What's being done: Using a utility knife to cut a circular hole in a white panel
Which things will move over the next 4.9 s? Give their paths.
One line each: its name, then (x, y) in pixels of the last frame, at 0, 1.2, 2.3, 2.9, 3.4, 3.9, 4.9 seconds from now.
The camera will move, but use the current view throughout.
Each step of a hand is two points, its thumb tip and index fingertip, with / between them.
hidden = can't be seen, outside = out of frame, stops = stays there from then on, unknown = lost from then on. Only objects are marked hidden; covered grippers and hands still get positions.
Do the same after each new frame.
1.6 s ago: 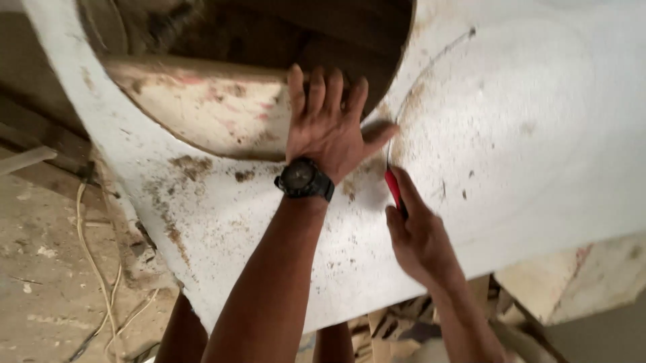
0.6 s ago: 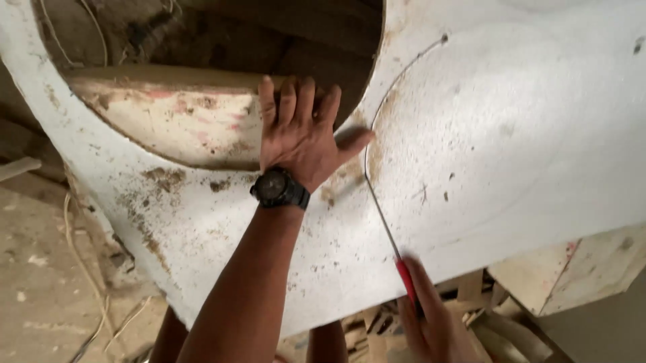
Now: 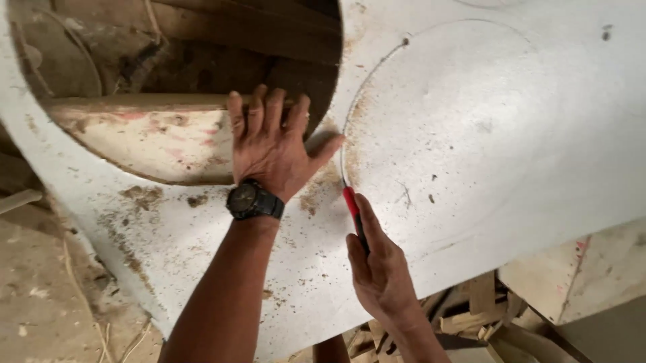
red and black handled keyhole saw: (351, 202) (375, 241) hidden (409, 293) (372, 227) (358, 210) (401, 286)
left hand: (343, 138)/(304, 100) (334, 169)/(321, 128) (336, 167)/(322, 128) (337, 169)/(320, 131) (340, 175)/(322, 135) (336, 173)/(321, 137) (333, 169)/(321, 132)
right hand: (352, 237)/(359, 197) (375, 271)/(376, 227) unknown

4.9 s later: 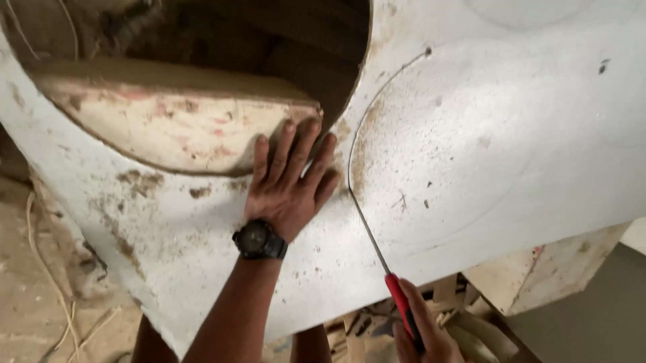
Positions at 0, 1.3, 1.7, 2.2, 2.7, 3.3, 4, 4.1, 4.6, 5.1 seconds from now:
red and black handled keyhole saw: (394, 285) (404, 304) (368, 223) (367, 226) (395, 271) (398, 290) (368, 241) (390, 278) (361, 217) (364, 220)
left hand: (342, 168)/(337, 131) (347, 170)/(336, 132) (348, 180)/(337, 141) (347, 170)/(338, 133) (346, 167)/(334, 128) (344, 169)/(334, 131) (351, 180)/(335, 136) (352, 177)/(336, 135) stops
right hand: (392, 319)/(397, 269) (405, 343)/(414, 293) (371, 266)/(373, 222) (371, 253)/(372, 207) (392, 292)/(392, 255) (385, 273)/(386, 230) (368, 265)/(369, 224) (388, 315)/(390, 264) (364, 244)/(367, 204) (365, 233)/(366, 194)

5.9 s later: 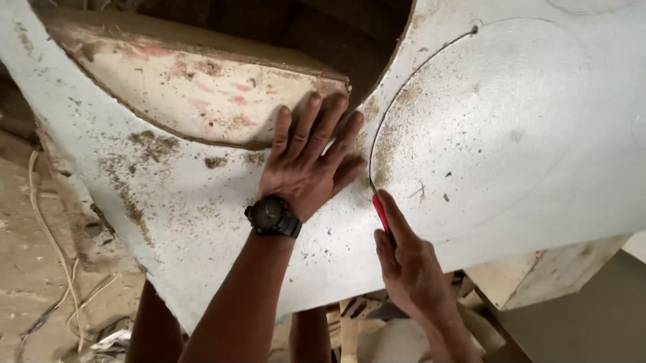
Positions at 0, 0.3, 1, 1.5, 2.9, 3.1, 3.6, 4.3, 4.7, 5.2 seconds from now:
red and black handled keyhole saw: (380, 209) (403, 265) (403, 248) (420, 284) (377, 209) (383, 210) (385, 210) (378, 210) (379, 212) (385, 203)
left hand: (373, 160)/(361, 114) (370, 156)/(359, 106) (369, 153)/(358, 106) (371, 156)/(360, 109) (356, 153)/(358, 111) (353, 151)/(355, 110) (352, 150)/(354, 112) (361, 152)/(362, 111) (362, 153)/(364, 113) (372, 148)/(368, 102)
right hand: (377, 233)/(384, 189) (399, 282)/(402, 243) (398, 274)/(400, 236) (422, 309)/(417, 267) (373, 233)/(380, 189) (378, 239)/(385, 194) (378, 241)/(391, 197) (373, 240)/(383, 198) (376, 239)/(384, 197) (384, 227)/(388, 185)

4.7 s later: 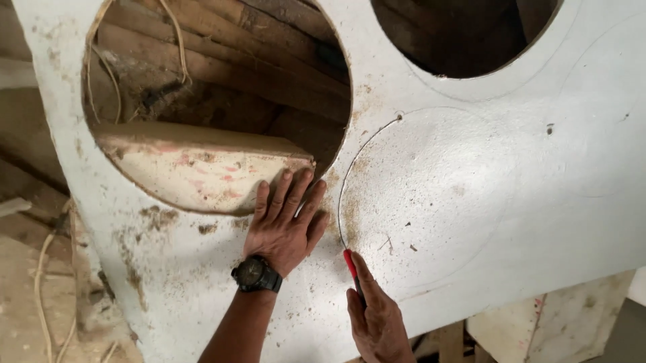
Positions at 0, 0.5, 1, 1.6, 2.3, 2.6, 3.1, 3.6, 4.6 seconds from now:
red and black handled keyhole saw: (350, 263) (353, 254) (369, 283) (373, 286) (355, 262) (399, 329) (383, 315) (352, 251) (363, 264)
right hand: (349, 289)/(353, 249) (354, 276)/(356, 238) (372, 308)/(373, 268) (373, 310)/(373, 269) (359, 279)/(356, 242) outside/(402, 321) (387, 336)/(382, 291) (362, 290)/(358, 248) (371, 301)/(367, 259)

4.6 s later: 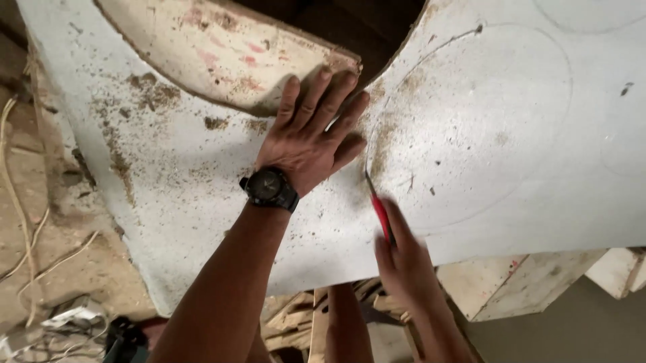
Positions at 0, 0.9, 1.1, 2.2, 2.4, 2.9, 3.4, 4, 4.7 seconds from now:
red and black handled keyhole saw: (380, 210) (374, 199) (389, 229) (375, 194) (379, 220) (379, 219) (387, 211) (374, 209) (373, 205)
right hand: (382, 248)/(384, 205) (375, 221)/(372, 179) (394, 268)/(388, 221) (381, 233)/(381, 192) (387, 257)/(383, 210) (384, 241)/(383, 198) (395, 251)/(397, 212) (378, 236)/(376, 196) (376, 234)/(375, 191)

